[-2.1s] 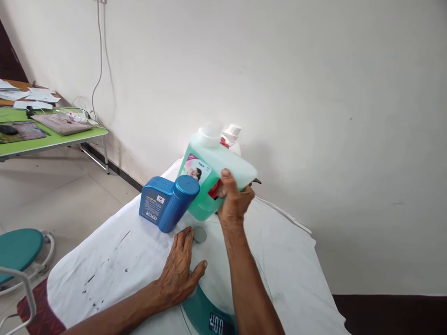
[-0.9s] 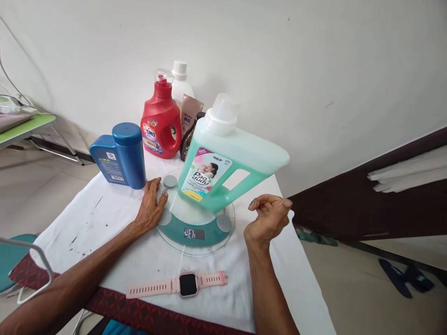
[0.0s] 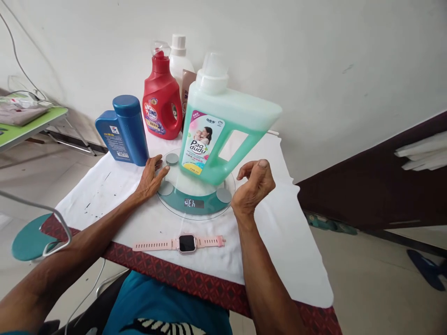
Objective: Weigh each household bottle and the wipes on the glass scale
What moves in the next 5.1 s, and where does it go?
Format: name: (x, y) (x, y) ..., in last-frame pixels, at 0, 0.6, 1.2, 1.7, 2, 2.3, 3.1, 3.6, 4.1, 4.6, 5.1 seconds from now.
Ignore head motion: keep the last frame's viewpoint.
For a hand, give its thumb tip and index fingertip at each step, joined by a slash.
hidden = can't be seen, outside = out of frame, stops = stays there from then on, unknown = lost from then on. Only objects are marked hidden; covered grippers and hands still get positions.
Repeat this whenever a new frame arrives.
green detergent jug: (220, 128) (220, 128) (224, 122) (236, 127) (274, 108) (276, 104) (280, 105) stops
dark pump bottle: (192, 122) (192, 122) (192, 122) (192, 122) (192, 122) (192, 122) (195, 122) (212, 130) (209, 147) stops
right hand: (268, 160)/(243, 175) (259, 149)/(255, 146) (242, 124)/(238, 143) (266, 111)/(264, 137) (309, 82)/(302, 111) (305, 77)/(299, 97) (187, 101)/(196, 104) (204, 105)/(211, 110) (196, 132)/(204, 129) (259, 153)/(251, 155) (250, 153)/(238, 158)

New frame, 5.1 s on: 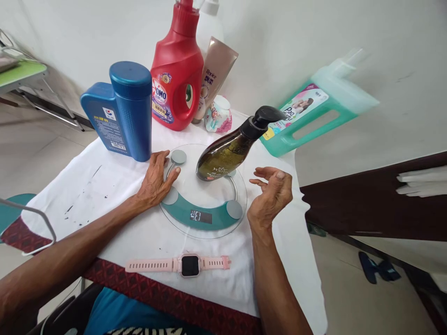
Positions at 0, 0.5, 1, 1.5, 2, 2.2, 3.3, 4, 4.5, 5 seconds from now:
dark pump bottle: (230, 150) (228, 149) (271, 119) (264, 98) stops
pack of wet wipes: (218, 115) (218, 115) (218, 115) (218, 115) (218, 115) (217, 117) (214, 164) (214, 167) (214, 159) (233, 156)
pink smartwatch: (190, 265) (190, 265) hidden hidden hidden hidden (210, 261) (201, 268) (195, 196) (192, 189)
left hand: (179, 168)/(172, 153) (179, 167)/(171, 152) (178, 167)/(171, 152) (178, 168)/(172, 151) (178, 168)/(173, 150) (179, 167)/(173, 151) (211, 278)/(198, 262) (199, 276)/(201, 269) (198, 206)/(202, 189) (180, 190)/(201, 172)
right hand: (285, 171)/(263, 171) (221, 154)/(252, 132) (265, 103)/(283, 103) (257, 90)/(275, 86) (220, 102)/(251, 89) (209, 112)/(225, 109) (219, 174)/(233, 159) (268, 166)/(256, 163) (201, 170)/(232, 147) (227, 154)/(249, 146)

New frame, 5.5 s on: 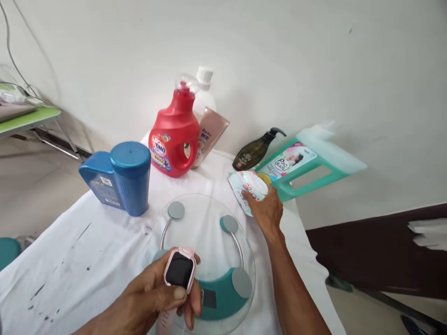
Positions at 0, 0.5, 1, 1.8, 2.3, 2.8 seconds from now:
pink smartwatch: (180, 271) (185, 280) (184, 264) (169, 310) (163, 327) outside
red OMO detergent bottle: (175, 133) (175, 133) (174, 136) (251, 179) (247, 238) (221, 247)
left hand: (190, 287)/(199, 269) (175, 254)/(207, 275) (174, 267)/(182, 280) (152, 310)/(195, 307) (127, 331)/(198, 320) outside/(208, 317)
right hand: (241, 191)/(261, 186) (197, 151)/(205, 146) (186, 129)/(191, 149) (284, 184)/(283, 214) (297, 251)/(297, 285) (338, 307)/(289, 280)

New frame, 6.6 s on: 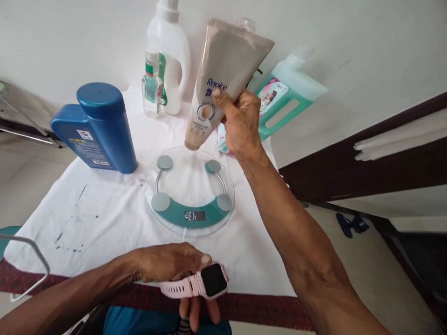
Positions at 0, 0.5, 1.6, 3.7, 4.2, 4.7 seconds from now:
pink smartwatch: (213, 280) (230, 306) (193, 254) stops
beige Rejoice tube: (219, 84) (223, 138) (220, 145) (274, 106) stops
white detergent jug: (169, 58) (169, 58) (169, 58) (169, 58) (165, 63) (193, 86)
left hand: (215, 253)/(225, 307) (246, 287)/(244, 312) (169, 220)/(154, 182) (175, 208)/(158, 180) unknown
right hand: (206, 86)/(207, 98) (215, 144)/(211, 146) (215, 170)/(221, 156) (216, 86)/(227, 82) (164, 48)/(174, 67) (191, 70)/(202, 79)

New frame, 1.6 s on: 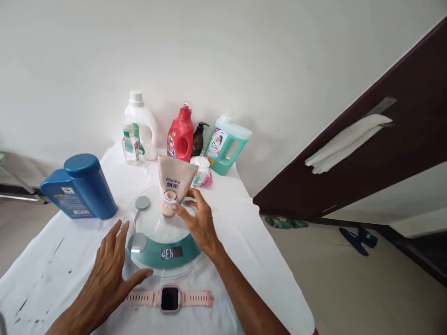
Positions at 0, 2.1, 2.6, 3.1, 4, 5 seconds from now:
beige Rejoice tube: (174, 184) (221, 148) stops
white detergent jug: (141, 128) (141, 128) (141, 130) (160, 143) (182, 174) (182, 174)
left hand: (144, 260)/(129, 222) (155, 249)/(136, 220) unknown
right hand: (173, 203)/(181, 192) (172, 144)/(182, 140) (139, 124)/(147, 132) (154, 136)/(165, 139) (213, 180)/(206, 183) (228, 205)/(225, 215)

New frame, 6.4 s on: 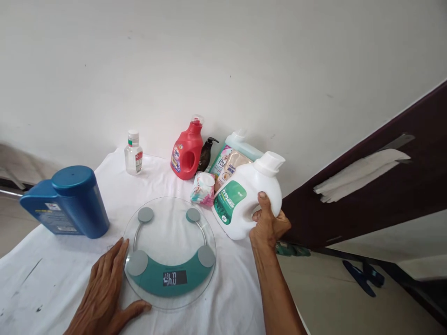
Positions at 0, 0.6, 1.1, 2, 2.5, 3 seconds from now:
white detergent jug: (247, 198) (240, 192) stops
small clear mouthwash bottle: (133, 154) (133, 154) (133, 155) (184, 208) stops
left hand: (142, 292)/(125, 244) (148, 288)/(123, 245) (138, 271)/(126, 242) (147, 299)/(125, 241) stops
right hand: (257, 190)/(259, 208) (150, 167)/(168, 155) (122, 155)/(135, 153) (166, 223)/(180, 206) (226, 232)/(214, 234) (227, 231)/(216, 234)

